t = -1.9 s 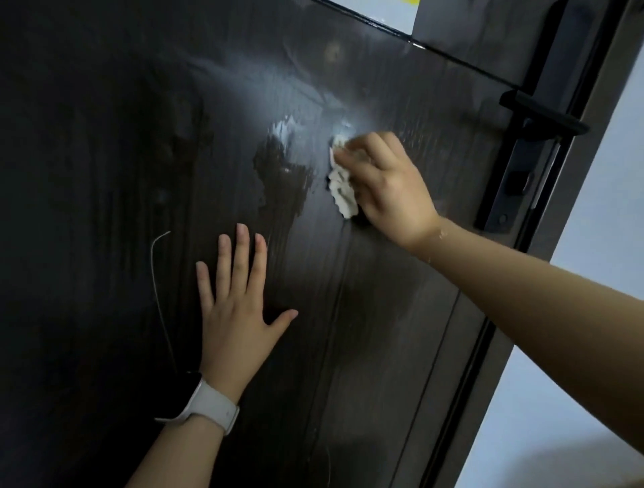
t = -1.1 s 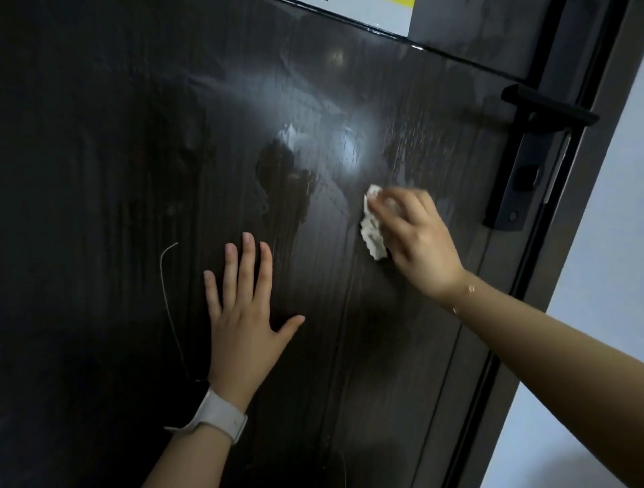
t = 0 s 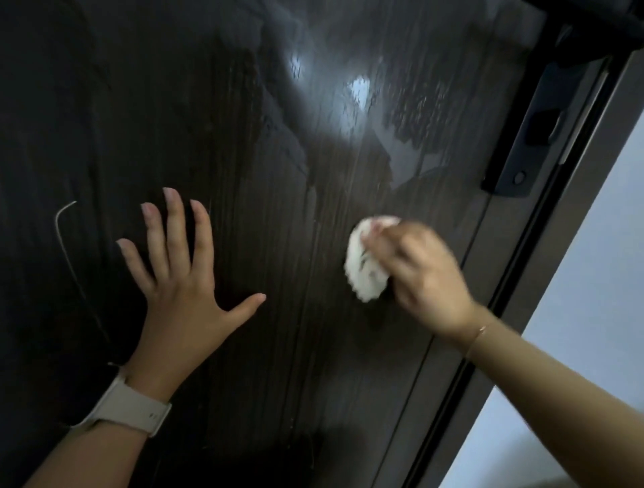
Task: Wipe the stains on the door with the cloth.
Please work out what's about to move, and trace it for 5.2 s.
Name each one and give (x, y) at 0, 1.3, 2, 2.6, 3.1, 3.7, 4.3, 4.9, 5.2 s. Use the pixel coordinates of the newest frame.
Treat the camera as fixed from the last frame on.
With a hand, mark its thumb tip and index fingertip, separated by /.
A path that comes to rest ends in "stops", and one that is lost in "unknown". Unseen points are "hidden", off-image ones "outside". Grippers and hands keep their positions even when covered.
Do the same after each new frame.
white cleaning cloth: (366, 260) (354, 107) (272, 125) (207, 160) (214, 189) (223, 291) (230, 349) (178, 248) (140, 111)
left hand: (269, 292)/(196, 200) (248, 301)/(198, 205) (189, 297)/(165, 222) (161, 311)/(92, 224) (148, 316)/(86, 228) (148, 319)/(87, 228) (148, 318)/(87, 227) (159, 314)/(75, 224) (133, 301)/(44, 211)
right hand: (399, 247)/(372, 222) (386, 99)/(372, 58) (295, 109)/(282, 74) (232, 147)/(217, 117) (237, 173)/(221, 142) (234, 290)/(223, 254) (240, 346)/(222, 315) (169, 243)/(163, 215) (150, 87)/(138, 60)

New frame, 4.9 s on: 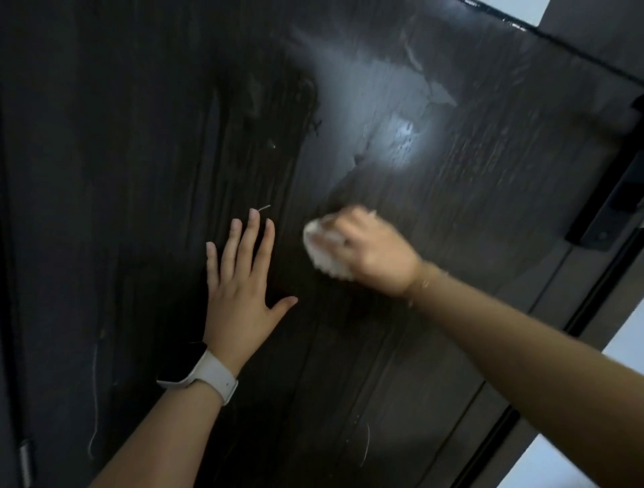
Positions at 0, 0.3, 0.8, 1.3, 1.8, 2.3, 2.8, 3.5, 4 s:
white cleaning cloth: (326, 249) (335, 152) (328, 87) (441, 82) (433, 105) (428, 366) (460, 329) (394, 392) (389, 394)
left hand: (292, 296)/(263, 221) (283, 283)/(254, 209) (271, 280)/(223, 198) (294, 280)/(250, 199) (295, 284)/(253, 204) (354, 352)/(371, 281) (383, 350)/(390, 277) (375, 346)/(393, 280) (378, 340)/(393, 281)
right hand: (325, 244)/(317, 223) (352, 139)/(341, 119) (343, 85)/(328, 58) (466, 74)/(451, 48) (459, 104)/(445, 75) (438, 358)/(429, 335) (467, 323)/(476, 315) (407, 387)/(403, 366) (397, 391)/(398, 368)

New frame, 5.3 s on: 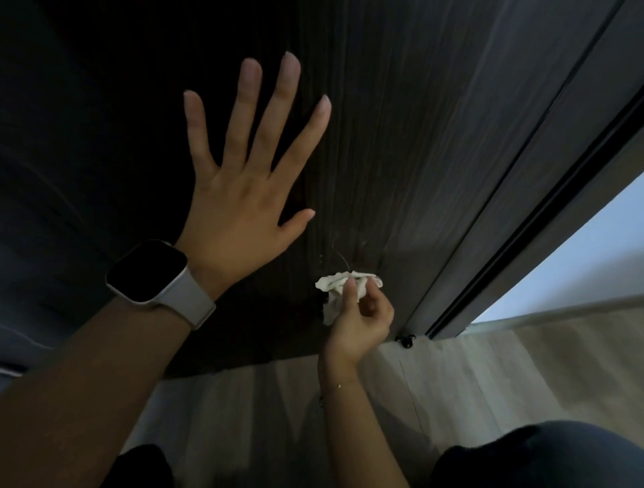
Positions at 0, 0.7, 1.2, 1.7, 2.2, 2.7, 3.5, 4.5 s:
white cleaning cloth: (342, 291) (338, 293) (334, 284) (315, 281) (346, 231) (350, 252) (517, 1) (572, 15)
left hand: (311, 201)/(314, 91) (307, 201)/(311, 94) (308, 201)/(312, 93) (310, 203)/(314, 92) (308, 204)/(317, 94) (306, 206)/(318, 95) (405, 124)/outside (379, 136)/outside
right hand: (353, 283)/(367, 280) (349, 287)/(360, 290) (345, 284)/(354, 281) (323, 281)/(331, 276) (357, 229)/(371, 223) (361, 246)/(373, 242) outside outside

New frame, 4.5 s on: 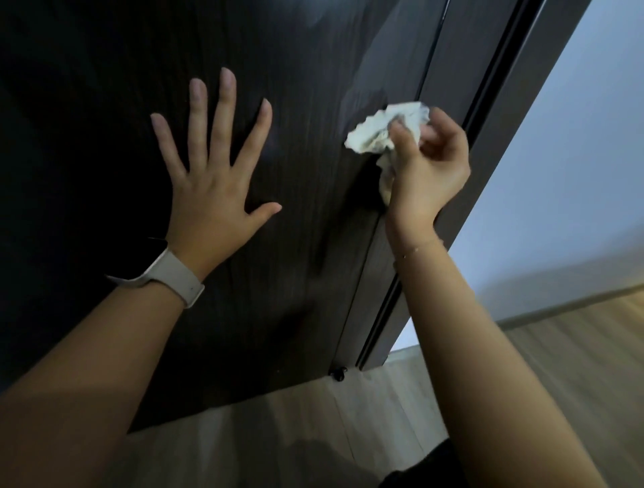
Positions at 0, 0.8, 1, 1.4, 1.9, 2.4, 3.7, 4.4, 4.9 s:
white cleaning cloth: (384, 136) (418, 212) (510, 66) (499, 18) (459, 57) (402, 185) (334, 205) outside outside
left hand: (279, 199)/(262, 98) (386, 61)/outside (379, 83)/outside (371, 84)/outside (372, 83)/outside (373, 80)/outside (325, 27)/outside (338, 77)/outside (338, 81)/outside
right hand: (400, 131)/(424, 124) (427, 201)/(429, 195) (525, 65)/(542, 36) (492, 28)/outside (455, 44)/(460, 33) (409, 182)/(397, 173) (335, 202)/(324, 189) outside outside

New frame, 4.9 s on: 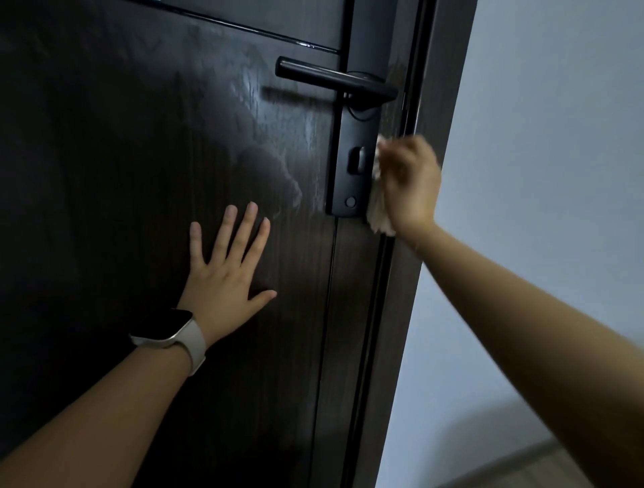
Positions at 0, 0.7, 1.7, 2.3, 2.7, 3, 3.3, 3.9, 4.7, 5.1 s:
white cleaning cloth: (379, 191) (326, 414) outside outside outside outside outside outside outside outside
left hand: (271, 293)/(260, 217) (226, 365)/(235, 301) outside outside outside outside outside outside outside outside
right hand: (385, 151)/(379, 156) (338, 396)/(334, 386) outside outside/(98, 478) outside/(98, 473) outside/(99, 473) outside/(99, 472) outside/(100, 471) outside/(108, 458) (149, 487)/(108, 459)

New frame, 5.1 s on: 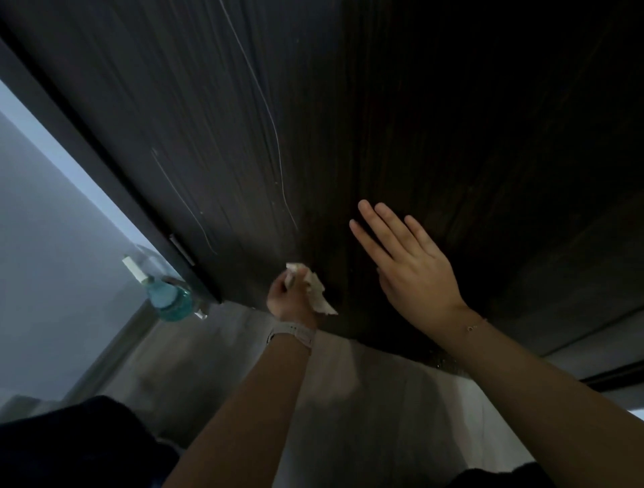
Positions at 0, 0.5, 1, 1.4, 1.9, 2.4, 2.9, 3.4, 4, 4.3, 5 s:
white cleaning cloth: (309, 287) (314, 299) (310, 294) (312, 299) (318, 312) (349, 273) (354, 287) (360, 241) (415, 258) (420, 291) (429, 283)
left hand: (301, 275)/(296, 272) (307, 284)/(305, 284) (305, 281)/(304, 282) (306, 285)/(305, 288) (314, 300)/(312, 300) (347, 260)/(342, 265) (349, 275)/(345, 280) (360, 224)/(351, 230) (417, 246)/(411, 253) (414, 283)/(417, 291) (421, 252)/(422, 258)
right hand: (391, 258)/(362, 212) (385, 260)/(357, 215) (379, 255)/(353, 216) (386, 252)/(353, 217) (390, 253)/(351, 218) (418, 252)/(411, 199) (426, 254)/(409, 203) (447, 247)/(474, 189) (495, 256)/(495, 196) (528, 249)/(556, 192) (506, 240)/(544, 166)

